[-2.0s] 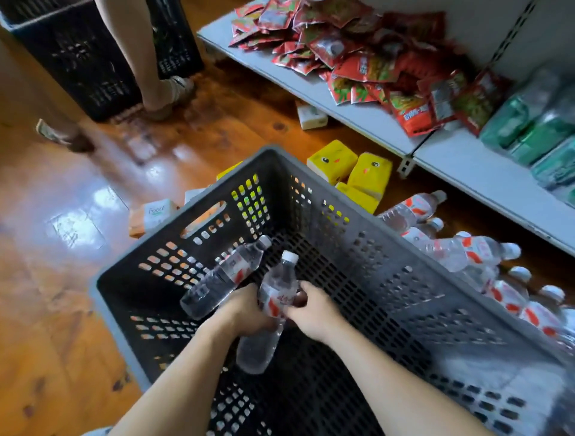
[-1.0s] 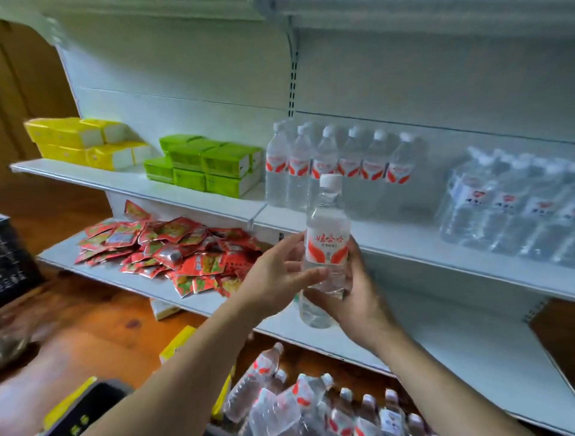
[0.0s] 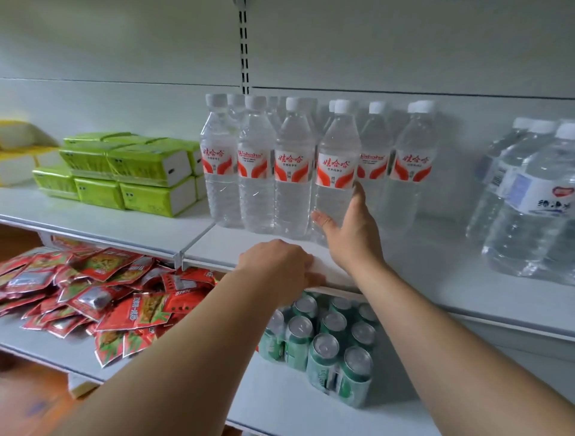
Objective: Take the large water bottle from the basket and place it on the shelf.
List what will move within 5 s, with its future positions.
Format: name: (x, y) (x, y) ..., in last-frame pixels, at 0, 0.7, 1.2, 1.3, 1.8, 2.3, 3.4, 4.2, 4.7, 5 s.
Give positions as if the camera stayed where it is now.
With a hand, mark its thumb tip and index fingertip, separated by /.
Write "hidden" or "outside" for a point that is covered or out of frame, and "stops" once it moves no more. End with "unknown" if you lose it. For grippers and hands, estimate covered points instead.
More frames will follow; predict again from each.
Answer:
clear water bottle with red and white label: hidden hidden hidden hidden outside outside outside (397, 185) (376, 176) (376, 175)
left hand: (328, 277)/(308, 261) (314, 276)/(300, 258) outside outside outside outside outside (363, 250)/(362, 213) (350, 249)/(353, 209) (346, 249)/(345, 213)
right hand: (313, 209)/(357, 177) (324, 239)/(349, 215) outside outside outside outside outside (365, 224)/(425, 160) (359, 212)/(391, 178) (363, 218)/(389, 195)

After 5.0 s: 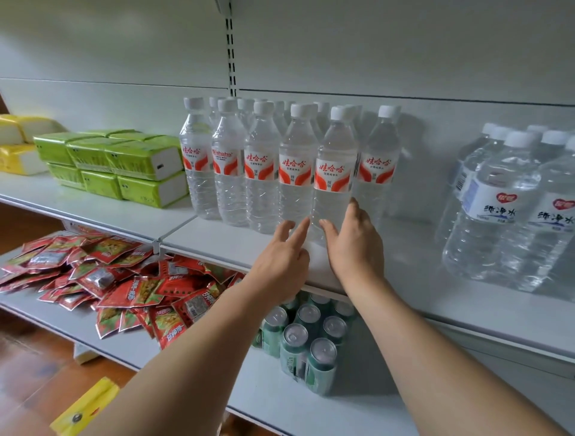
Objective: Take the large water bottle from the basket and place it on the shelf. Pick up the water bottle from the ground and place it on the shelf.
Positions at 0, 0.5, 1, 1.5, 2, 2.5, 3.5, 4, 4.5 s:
left hand: (305, 244)/(308, 211) (184, 359)/(185, 306) outside outside outside unknown
right hand: (324, 217)/(354, 196) (188, 365)/(213, 308) outside outside outside unknown

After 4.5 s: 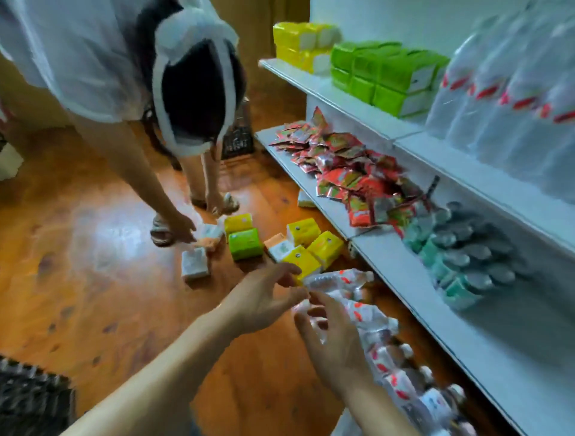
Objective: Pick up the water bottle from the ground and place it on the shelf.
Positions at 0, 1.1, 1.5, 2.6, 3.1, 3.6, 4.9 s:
clear water bottle with red and white label: (359, 316) (377, 333) (438, 327) outside outside stops
clear water bottle with red and white label: (337, 281) (337, 281) (337, 281) hidden hidden hidden (354, 279)
left hand: (305, 288)/(300, 274) (378, 346)/(380, 319) (465, 348)/(434, 318) (527, 211)/(534, 208) (533, 211)/(539, 206) (497, 203)/(503, 191) (348, 287)/(351, 274)
right hand: (298, 311)/(305, 292) (383, 360)/(410, 348) (404, 344)/(473, 336) outside outside (564, 194)/outside (356, 282)/(366, 281)

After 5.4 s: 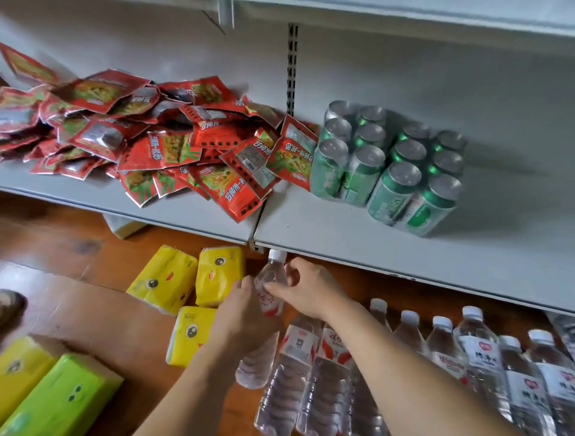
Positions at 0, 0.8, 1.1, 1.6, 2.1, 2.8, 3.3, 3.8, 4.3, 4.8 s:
clear water bottle with red and white label: (265, 315) (344, 184) outside outside outside outside stops
clear water bottle with red and white label: (289, 373) (289, 373) (289, 373) (289, 373) (289, 373) (289, 373) (289, 373) (300, 372) (297, 361) (328, 308)
left hand: (288, 306)/(262, 287) (379, 201)/(325, 127) outside outside outside outside (349, 198)/(341, 202) (310, 329)/(296, 309) (319, 332)/(296, 312) (347, 281)/(322, 239)
right hand: (263, 283)/(284, 278) (319, 226)/(410, 102) (390, 31)/outside outside outside outside (347, 227)/(352, 197) (317, 354)/(316, 301) (303, 348)/(309, 291) (301, 311)/(348, 236)

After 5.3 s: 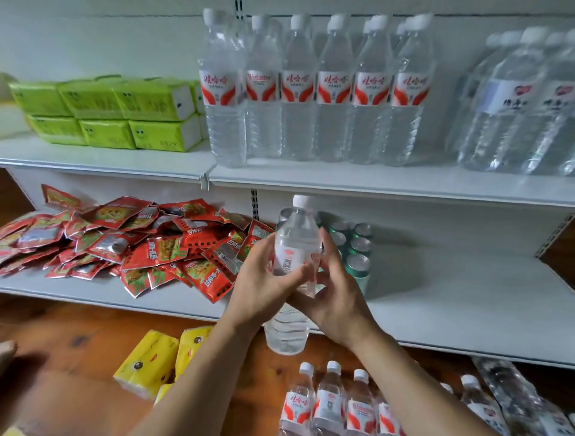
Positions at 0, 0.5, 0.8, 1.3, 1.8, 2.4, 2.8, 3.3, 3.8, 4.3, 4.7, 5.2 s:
clear water bottle with red and white label: (293, 274) (288, 154) (282, 84) (260, 94) stops
clear water bottle with red and white label: (297, 406) (297, 406) (297, 406) (297, 406) (297, 406) (297, 406) (297, 406) (291, 421) (289, 425) (293, 348) (311, 253) (330, 126)
left hand: (313, 266)/(300, 236) (292, 117)/(275, 116) (238, 95)/(219, 77) (232, 133)/(202, 81) (236, 138)/(203, 92) (312, 210)/(308, 207) (303, 324)/(295, 317) (302, 396)/(289, 378) (309, 389)/(295, 390) (306, 323)/(294, 314) (338, 241)/(305, 209) (339, 108)/(311, 84)
right hand: (283, 290)/(316, 226) (274, 205)/(305, 142) (265, 135)/(310, 78) (253, 131)/(287, 100) (261, 146)/(281, 129) (339, 223)/(342, 216) (315, 330)/(320, 311) (305, 410)/(305, 359) (309, 406)/(298, 363) (282, 363)/(312, 308) (296, 307)/(333, 249) (310, 177)/(354, 116)

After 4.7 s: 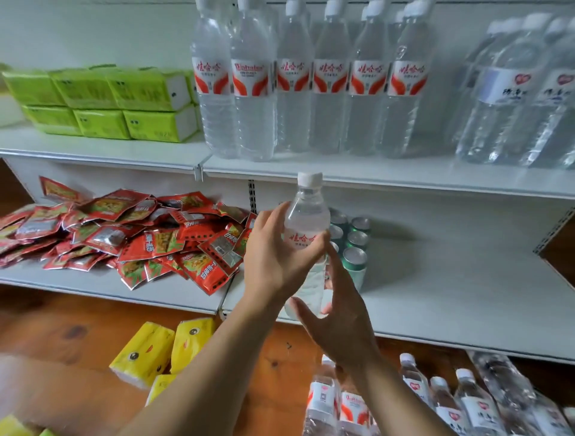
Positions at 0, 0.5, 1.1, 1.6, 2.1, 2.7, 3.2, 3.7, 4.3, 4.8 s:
clear water bottle with red and white label: (305, 245) (325, 118) (300, 99) (288, 127) stops
clear water bottle with red and white label: (322, 400) (322, 400) (322, 400) (322, 400) (322, 400) (322, 400) (299, 389) (302, 335) (353, 1) outside
left hand: (330, 231)/(298, 199) (331, 93)/(304, 69) (268, 134)/(262, 96) (272, 148)/(263, 108) (318, 251)/(318, 259) (312, 394)/(309, 383) (311, 397)/(291, 389) (322, 363)/(304, 344) (372, 201)/(349, 168) (374, 76)/(347, 43)
right hand: (288, 297)/(326, 240) (303, 165)/(348, 102) (282, 136)/(316, 89) (288, 139)/(317, 107) (326, 257)/(327, 242) (320, 428)/(330, 356) (312, 405)/(303, 357) (296, 379)/(315, 324) (324, 246)/(388, 170) (326, 125)/(384, 51)

